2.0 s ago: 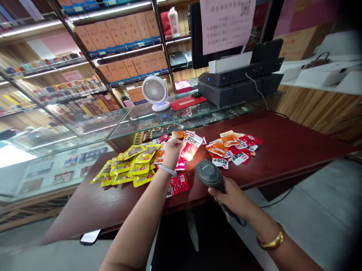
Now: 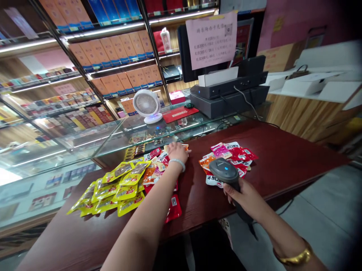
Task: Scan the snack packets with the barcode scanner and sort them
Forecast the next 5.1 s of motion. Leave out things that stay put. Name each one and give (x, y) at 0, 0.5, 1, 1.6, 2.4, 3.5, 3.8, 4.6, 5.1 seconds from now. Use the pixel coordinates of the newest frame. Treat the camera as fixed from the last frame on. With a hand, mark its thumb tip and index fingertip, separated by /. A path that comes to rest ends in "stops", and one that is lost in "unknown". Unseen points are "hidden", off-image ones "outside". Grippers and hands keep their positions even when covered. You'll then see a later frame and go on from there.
handheld barcode scanner: (226, 173) (221, 177) (220, 176) (216, 171) (215, 181) (204, 190) (202, 184) (220, 180) (222, 183)
orange snack packet: (182, 148) (192, 153) (205, 151) (215, 152) (215, 152) hidden hidden hidden hidden
orange snack packet: hidden (171, 148) (171, 148) (177, 146) (194, 154) (217, 154) stops
red and white snack packet: hidden hidden hidden hidden hidden (151, 160) (165, 162) (214, 153) (230, 161)
left hand: (192, 150)/(182, 147) (185, 149)/(184, 153) (198, 147)/(198, 151) (177, 149)/(174, 149) (192, 149)/(190, 152) (171, 161)/(174, 153) (173, 160)/(170, 154) (204, 150)/(203, 147) (179, 155)/(173, 152)
right hand: (222, 183)/(223, 186) (216, 187)/(219, 188) (216, 186)/(218, 188) (212, 179)/(215, 182) (211, 192)/(214, 191) (200, 204)/(201, 199) (199, 197)/(201, 194) (216, 191)/(216, 188) (217, 195)/(217, 191)

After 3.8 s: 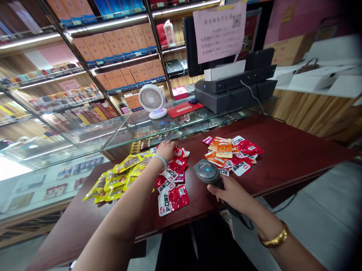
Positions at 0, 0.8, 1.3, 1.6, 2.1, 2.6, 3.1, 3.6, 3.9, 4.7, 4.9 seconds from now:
handheld barcode scanner: (209, 174) (227, 170) (228, 173) (225, 173) (218, 176) (223, 176) (223, 179) (222, 173) (224, 175) (213, 175) (216, 173)
red and white snack packet: (176, 151) (225, 141) (240, 148) stops
orange snack packet: hidden (175, 147) (175, 147) (175, 147) (181, 147) (198, 160) (200, 152) (214, 142) (240, 143) stops
orange snack packet: hidden (194, 148) (194, 148) (194, 148) (194, 148) (194, 148) (194, 148) (194, 148) (194, 148) (194, 147) (205, 147)
left hand: (178, 153)/(175, 147) (209, 143)/(208, 141) (184, 149)/(178, 146) (180, 156)/(172, 146) (184, 154)/(180, 144) (198, 159)/(189, 154) (196, 153)/(193, 157) (210, 141)/(208, 145) (202, 146)/(201, 144) (184, 147)/(181, 151) (195, 146)/(190, 150)
right hand: (206, 185)/(207, 183) (222, 180)/(222, 178) (224, 184)/(223, 181) (220, 185)/(219, 181) (215, 187)/(213, 181) (219, 187)/(219, 182) (220, 189)/(218, 182) (218, 183)/(218, 181) (220, 185)/(220, 183) (211, 187)/(210, 181) (213, 184)/(212, 179)

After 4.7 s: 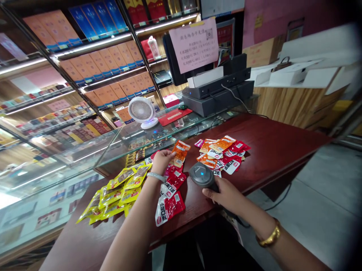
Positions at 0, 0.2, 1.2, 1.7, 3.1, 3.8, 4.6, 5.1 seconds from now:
handheld barcode scanner: (204, 178) (206, 175) (208, 189) (203, 190) (203, 185) (202, 185) (197, 189) (199, 187)
orange snack packet: (180, 153) (189, 152) (215, 145) stops
red and white snack packet: (174, 181) (174, 181) (177, 184) (175, 181) (237, 148) stops
red and white snack packet: hidden hidden (175, 161) (175, 161) hidden (189, 151) stops
pink snack packet: hidden hidden (165, 171) (165, 171) (165, 171) (165, 171) (178, 161) (191, 166)
left hand: (176, 153)/(173, 157) (185, 151)/(182, 156) (172, 186)/(166, 182) (174, 186)/(169, 182) unknown
right hand: (202, 189)/(202, 183) (204, 186)/(204, 181) (206, 202)/(204, 192) (199, 204)/(198, 194) (200, 198)/(201, 193) (199, 198)/(199, 192) (194, 201)/(196, 196) (196, 200)/(196, 192)

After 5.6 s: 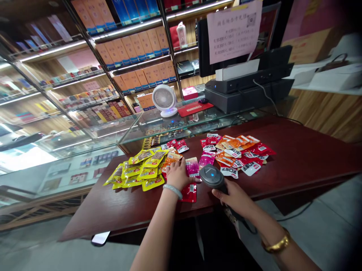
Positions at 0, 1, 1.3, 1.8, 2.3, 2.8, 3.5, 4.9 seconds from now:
handheld barcode scanner: (214, 179) (211, 168) (216, 160) (213, 159) (212, 161) (214, 165) (219, 175) (209, 178)
pink snack packet: (192, 166) (196, 160) (212, 146) stops
red and white snack packet: hidden (181, 146) (181, 146) (191, 147) (196, 154) (198, 165) (203, 169) hidden
left hand: (197, 178)/(184, 160) (192, 172)/(186, 168) (202, 155)/(200, 152) (197, 155)/(194, 152) (192, 155)/(187, 154) (202, 169)/(192, 168) (206, 176)/(196, 173) (174, 170)/(165, 168)
right hand: (210, 189)/(210, 184) (208, 177)/(212, 181) (213, 167)/(216, 176) (210, 165)/(211, 169) (208, 166)/(210, 170) (209, 172)/(214, 175) (215, 183)/(219, 186) (205, 188)/(212, 192)

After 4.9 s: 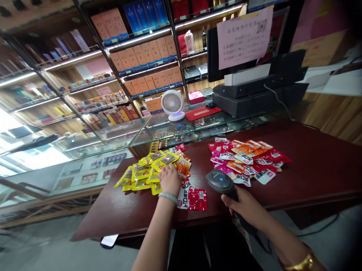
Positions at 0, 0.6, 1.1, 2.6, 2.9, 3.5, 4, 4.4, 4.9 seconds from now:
handheld barcode scanner: (222, 184) (225, 172) (233, 183) (235, 194) (224, 197) (224, 188) (231, 189) (227, 189) (217, 192)
orange snack packet: (180, 172) (206, 164) (230, 154) hidden hidden hidden hidden hidden hidden
red and white snack packet: (185, 185) (185, 185) (196, 181) (190, 183) (188, 183) (199, 181) (226, 152) stops
orange snack packet: hidden hidden hidden (185, 167) (185, 167) (185, 167) (185, 167) (185, 167) (190, 182)
left hand: (183, 174)/(175, 171) (204, 172)/(199, 164) (198, 186)/(197, 176) (189, 178)/(181, 176) (189, 189)/(178, 187) (198, 187)/(191, 179) (199, 159)/(196, 155) (187, 171)/(183, 166) (188, 185)/(179, 183)
right hand: (218, 195)/(224, 199) (224, 180)/(226, 184) (230, 193)/(234, 197) (231, 206)/(232, 206) (221, 210)/(220, 203) (221, 199)/(224, 201) (227, 199)/(232, 203) (223, 202)/(227, 202) (214, 204)/(214, 201)

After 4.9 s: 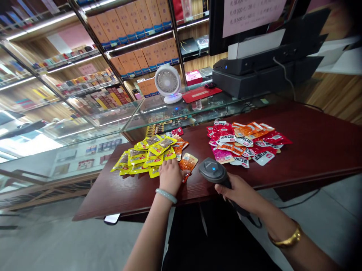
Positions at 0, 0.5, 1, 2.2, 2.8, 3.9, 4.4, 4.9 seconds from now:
handheld barcode scanner: (215, 173) (218, 166) (236, 133) (217, 128) (235, 140) (222, 152) (230, 152) (241, 147)
orange snack packet: (187, 165) (192, 160) (222, 135) hidden hidden hidden hidden hidden
red and white snack packet: (176, 132) (176, 132) (176, 132) (196, 123) (222, 126) (214, 131) hidden hidden
orange snack packet: (180, 145) (180, 145) (180, 145) (180, 145) hidden hidden (235, 129) (235, 129)
orange snack packet: hidden hidden (174, 151) (174, 151) (174, 151) (174, 151) (174, 151) (232, 153)
yellow snack packet: (162, 145) (162, 145) (162, 145) (162, 145) (162, 145) hidden (180, 137) (180, 137)
left hand: (185, 168)/(176, 167) (191, 166)/(184, 159) (220, 136)/(217, 131) (196, 125)/(194, 124) (215, 129)/(213, 125) unknown
right hand: (212, 185)/(212, 182) (215, 176)/(220, 180) (232, 141)/(234, 146) (213, 134)/(216, 139) (230, 148)/(231, 148) (219, 160)/(220, 159) (226, 161)/(227, 160) (239, 154)/(240, 158)

